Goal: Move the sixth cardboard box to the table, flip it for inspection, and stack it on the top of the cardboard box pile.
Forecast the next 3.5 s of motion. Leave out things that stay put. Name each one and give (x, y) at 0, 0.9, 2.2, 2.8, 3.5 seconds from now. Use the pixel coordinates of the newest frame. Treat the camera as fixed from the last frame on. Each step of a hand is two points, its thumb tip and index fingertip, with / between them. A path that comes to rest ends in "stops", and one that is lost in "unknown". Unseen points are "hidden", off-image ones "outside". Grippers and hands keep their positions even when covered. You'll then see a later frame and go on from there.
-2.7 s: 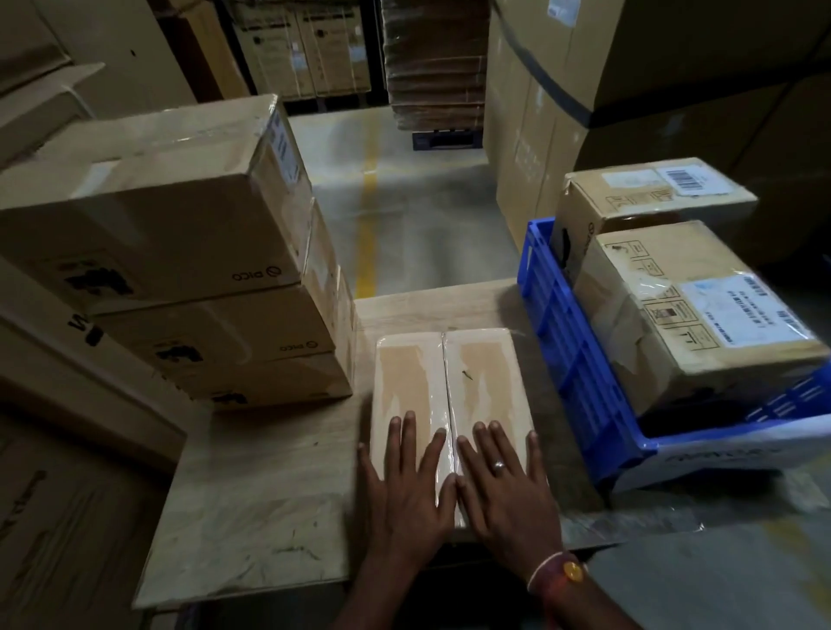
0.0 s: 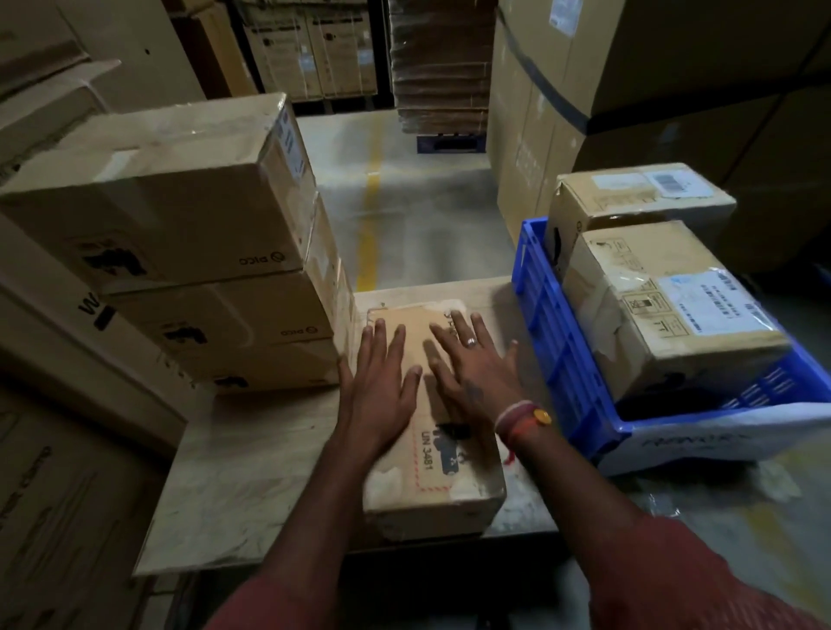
PICO cardboard box with UN 3481 label: (430, 418) (428, 421) outside (35, 57) (56, 67)
left hand: (413, 364)/(399, 322) (402, 379)/(367, 340) (174, 70)/(136, 80) (115, 117)/(110, 171) (133, 132)/(148, 181)
right hand: (434, 355)/(434, 322) (430, 381)/(437, 340) outside outside outside

